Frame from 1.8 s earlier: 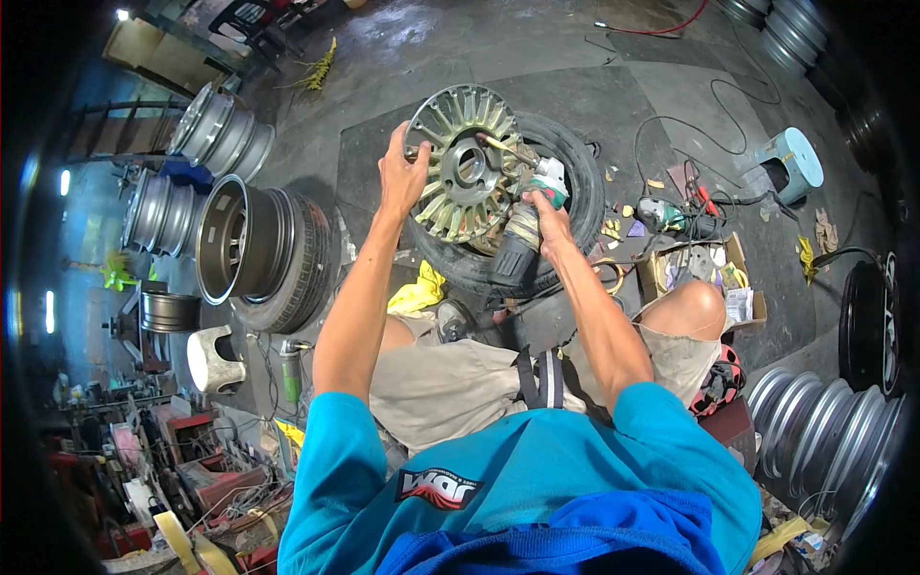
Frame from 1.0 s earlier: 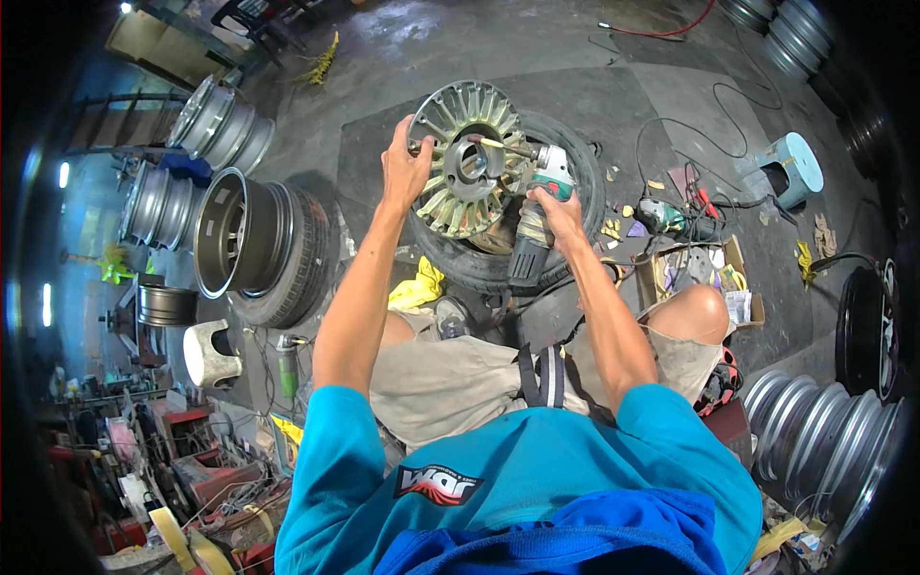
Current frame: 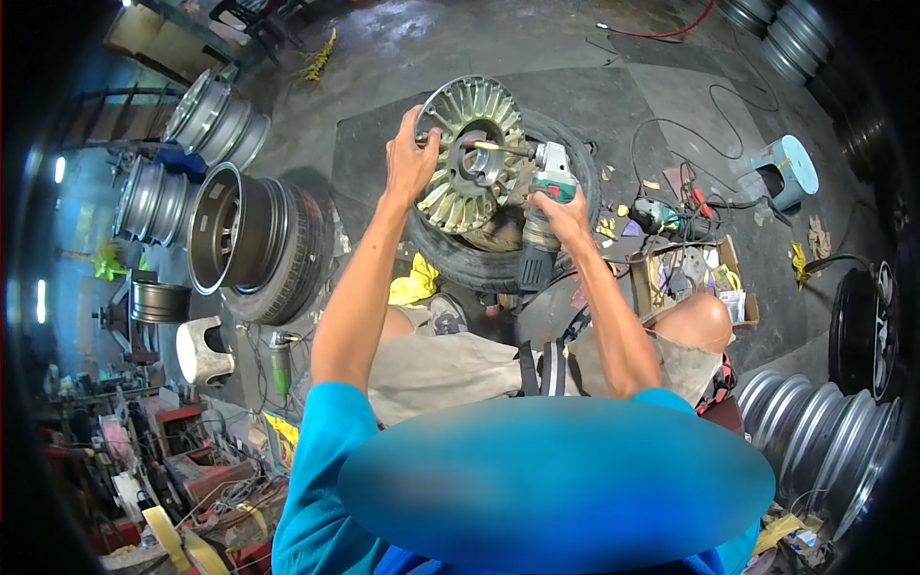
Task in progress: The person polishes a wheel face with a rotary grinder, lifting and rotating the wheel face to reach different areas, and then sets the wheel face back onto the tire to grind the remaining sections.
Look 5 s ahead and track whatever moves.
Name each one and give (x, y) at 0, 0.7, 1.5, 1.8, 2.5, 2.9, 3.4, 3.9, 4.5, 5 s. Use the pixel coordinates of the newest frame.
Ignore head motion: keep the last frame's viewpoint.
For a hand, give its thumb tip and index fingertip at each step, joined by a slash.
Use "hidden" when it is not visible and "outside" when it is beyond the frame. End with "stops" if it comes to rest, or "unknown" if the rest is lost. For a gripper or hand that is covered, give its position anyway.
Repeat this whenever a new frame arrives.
pale gold spoked wheel face: (470, 154) (447, 164) (481, 201) (481, 201) (481, 201) (481, 201) (481, 201) (481, 201) (488, 200) (491, 200)
green and black rotary grinder: (543, 216) (522, 232) (555, 249) (544, 238) (545, 238) (542, 235) (544, 240) (546, 238) (579, 239) (593, 231)
left hand: (436, 131)/(420, 107) (399, 152)/(388, 137) (530, 237)/(529, 255) (536, 239)/(522, 232) (544, 248)/(527, 237) (541, 244)/(523, 234) (542, 250)/(523, 240) (542, 248)/(525, 236) (483, 210)/(448, 206) (482, 206)/(436, 205)
right hand: (537, 196)/(553, 184) (519, 204)/(514, 209) (547, 222)/(551, 222) (536, 220)/(542, 220) (531, 222)/(537, 221) (529, 217)/(537, 215) (530, 224)/(546, 222) (534, 220)/(539, 221) (566, 217)/(576, 211) (586, 207)/(605, 202)

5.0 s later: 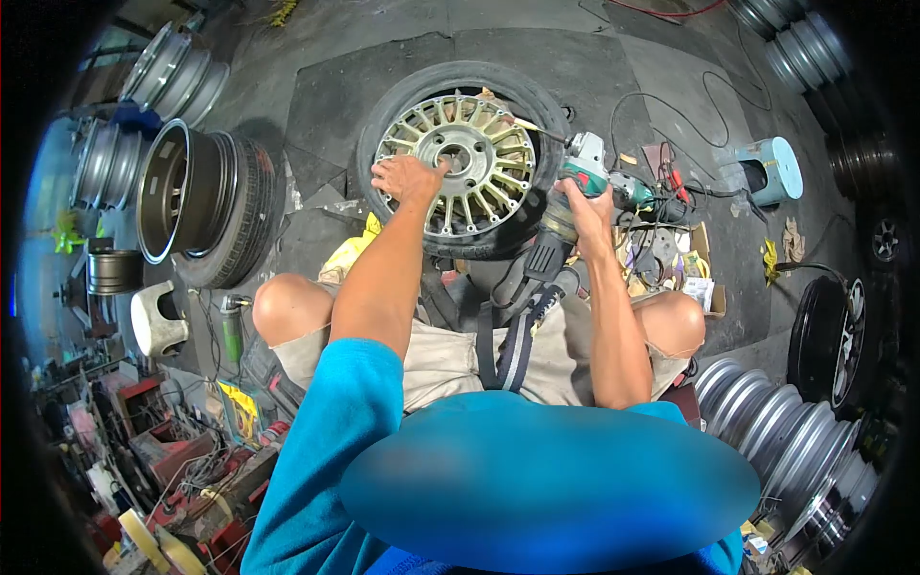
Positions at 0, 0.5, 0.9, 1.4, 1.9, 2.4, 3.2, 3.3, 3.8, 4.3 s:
green and black rotary grinder: (565, 207) (557, 208) (522, 204) (518, 203) (522, 206) (519, 210) (520, 215) (519, 212) (516, 214) (538, 232)
left hand: (443, 168)/(393, 164) (461, 139)/(454, 116) (513, 177)/(505, 179) (519, 194)/(502, 189) (519, 193)/(500, 188) (519, 203)/(500, 197) (524, 209)/(503, 202) (520, 206)/(500, 200) (519, 207)/(498, 197) (541, 225)/(521, 214)
right hand: (561, 181)/(582, 176) (555, 186)/(562, 181) (519, 177)/(524, 178) (507, 179)/(508, 185) (508, 179)/(531, 185) (507, 187)/(509, 193) (509, 193)/(508, 199) (506, 190)/(505, 196) (502, 192)/(504, 198) (528, 205)/(527, 210)

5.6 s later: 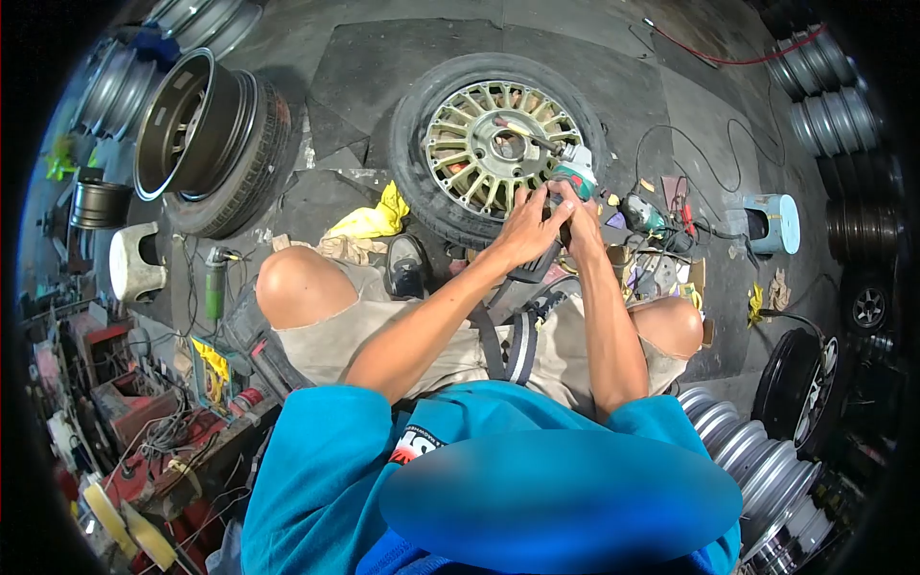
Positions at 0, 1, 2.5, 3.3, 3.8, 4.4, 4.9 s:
pale gold spoked wheel face: (505, 148) (505, 148) (514, 113) (499, 113) (498, 115) (497, 117) (489, 115)
green and black rotary grinder: (556, 211) (600, 230) (620, 237) (550, 224) (552, 229) (551, 223) (555, 232)
left hand: (569, 206)/(545, 188) (569, 179)/(572, 151) (524, 53)/(523, 40) (508, 52)/(497, 37) (506, 53)/(493, 38) (508, 57)/(496, 42) (489, 51)/(477, 39)
right hand: (557, 185)/(554, 185) (607, 207)/(606, 206) (628, 219)/(638, 215) (537, 210)/(581, 201) (539, 216)/(583, 206) (539, 213)/(583, 204) (539, 224)/(581, 205)

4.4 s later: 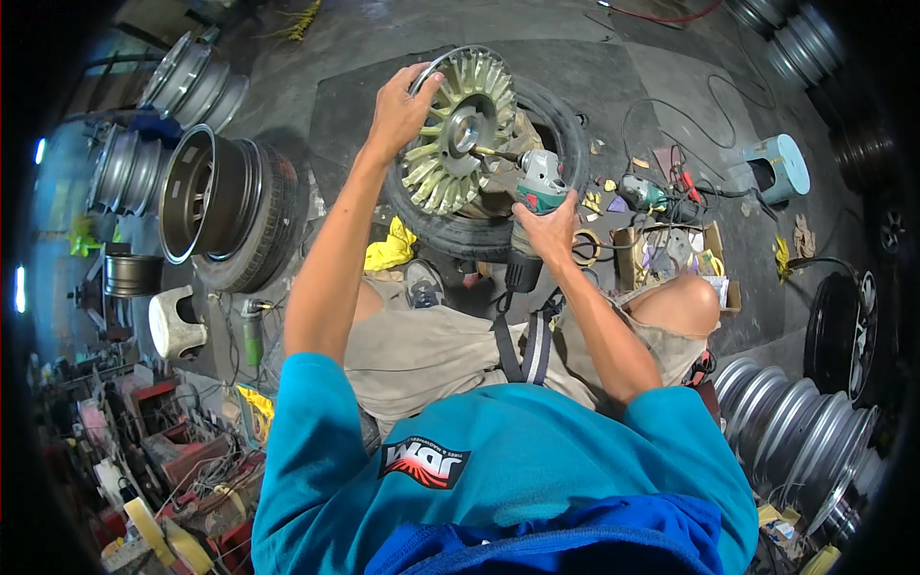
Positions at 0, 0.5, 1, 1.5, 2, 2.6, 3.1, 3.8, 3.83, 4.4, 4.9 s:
green and black rotary grinder: (533, 216) (534, 222) (527, 220) (522, 223) (524, 220) (532, 180) (532, 178) (531, 196) (531, 198) (532, 189) (537, 188)
left hand: (440, 76)/(431, 66) (424, 77)/(416, 69) stops
right hand: (517, 208)/(561, 190) (515, 218)/(555, 190) (503, 220)/(543, 183) (501, 221)/(542, 186) (500, 221)/(544, 186) (507, 178)/(552, 152) (505, 178)/(551, 145) (507, 194)/(551, 161) (506, 198)/(550, 163) (516, 182)/(557, 161) (523, 173)/(563, 164)

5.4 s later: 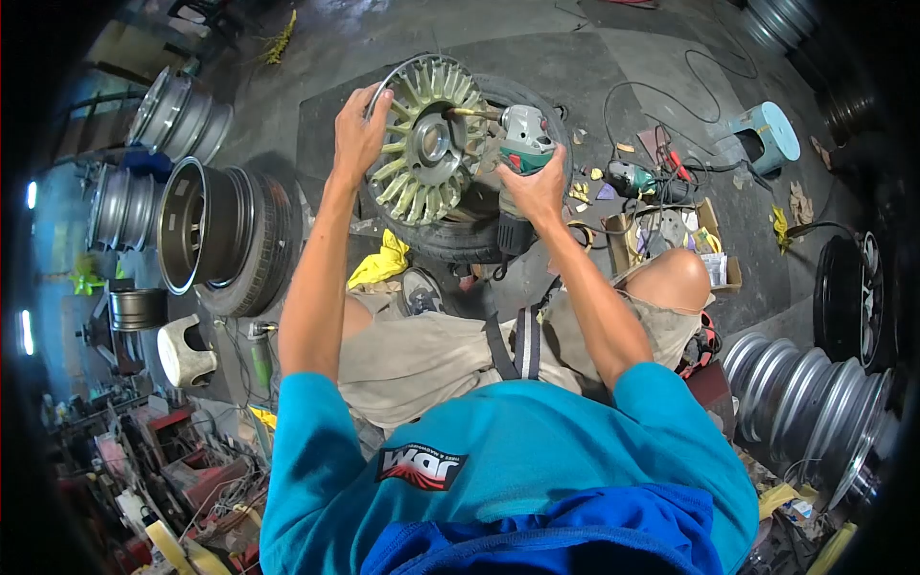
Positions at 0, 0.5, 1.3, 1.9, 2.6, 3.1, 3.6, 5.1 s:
pale gold spoked wheel face: (425, 139) (426, 138) (429, 138) (428, 137) (430, 137) (420, 137) (427, 136) (463, 151)
green and black rotary grinder: (520, 175) (518, 176) (532, 192) (530, 206) (534, 184) (530, 214) (521, 208) (563, 209)
left hand: (389, 94)/(384, 86) (391, 90)/(386, 83) (393, 86)/(386, 79) (393, 85)/(385, 77) (403, 85)/(396, 75) (376, 88)/(370, 85) (387, 84)/(384, 98) (428, 204)/(452, 204)
right hand: (498, 166)/(548, 145) (500, 165)/(548, 145) (514, 181)/(554, 159) (512, 197)/(551, 170) (515, 177)/(558, 156) (512, 206)/(546, 183) (503, 202)/(541, 182) (559, 189)/(556, 190)

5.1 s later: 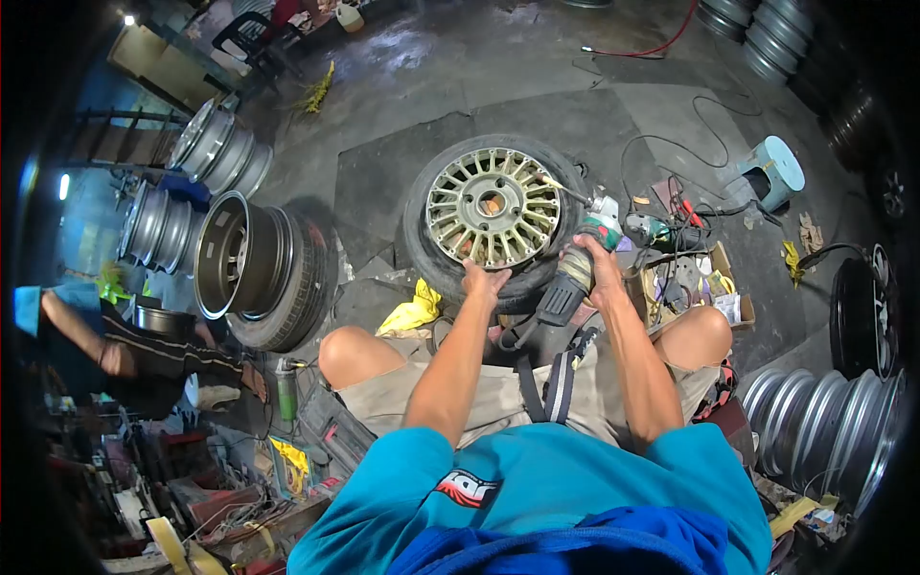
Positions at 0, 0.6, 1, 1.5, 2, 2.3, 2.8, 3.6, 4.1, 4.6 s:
green and black rotary grinder: (582, 257) (584, 285) (582, 293) (558, 289) (563, 292) (562, 289) (561, 292) (553, 283) (546, 285) (544, 281)
left hand: (461, 256)/(482, 257) (571, 260)/(573, 274) (602, 282)/(576, 282) (576, 270)/(544, 278) (573, 269)/(549, 283) (572, 266)/(547, 279) (572, 266)/(545, 280) (565, 262)/(541, 273) (555, 261)/(534, 274) (551, 257)/(538, 270)
right hand: (578, 239)/(576, 241) (580, 267)/(600, 262) (575, 281)/(591, 272) (551, 274)/(557, 272) (554, 276)/(559, 274) (552, 271)/(560, 268) (553, 270)/(556, 269) (542, 267)/(554, 268) (534, 267)/(548, 266) (530, 262)/(551, 258)

